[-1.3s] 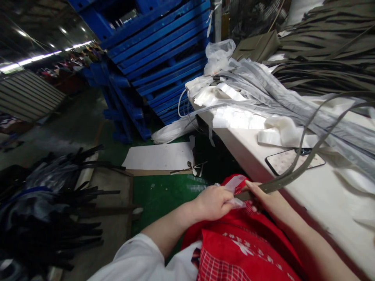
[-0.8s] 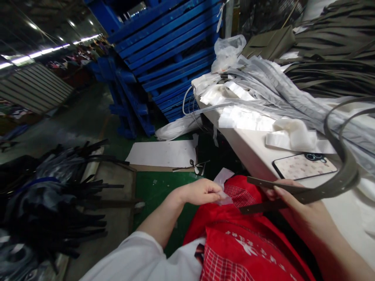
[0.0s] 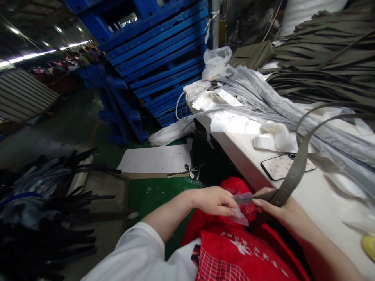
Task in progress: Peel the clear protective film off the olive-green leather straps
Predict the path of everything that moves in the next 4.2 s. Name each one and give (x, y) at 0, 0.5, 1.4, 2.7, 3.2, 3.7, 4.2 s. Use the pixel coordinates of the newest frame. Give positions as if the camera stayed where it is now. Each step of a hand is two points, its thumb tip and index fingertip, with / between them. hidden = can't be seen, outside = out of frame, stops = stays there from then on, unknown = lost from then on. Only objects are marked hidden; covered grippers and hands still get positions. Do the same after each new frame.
olive-green leather strap: (297, 140) (294, 157) (286, 141) (284, 142) (283, 141) (283, 140) (291, 132)
olive-green leather strap: (298, 168) (301, 171) (306, 171) hidden (341, 197) (324, 192) (310, 166)
clear plastic film sleeve: (239, 209) (244, 208) (246, 199) (245, 204) (244, 202) (246, 202) (232, 197)
left hand: (236, 219)/(235, 222) (243, 220)/(235, 222) (253, 201)/(237, 206) (247, 212)/(243, 213) (247, 210)/(243, 212) (250, 210)/(246, 215) (239, 194)/(227, 201)
right hand: (254, 201)/(254, 205) (266, 187)/(267, 200) (274, 189)/(266, 193) unknown

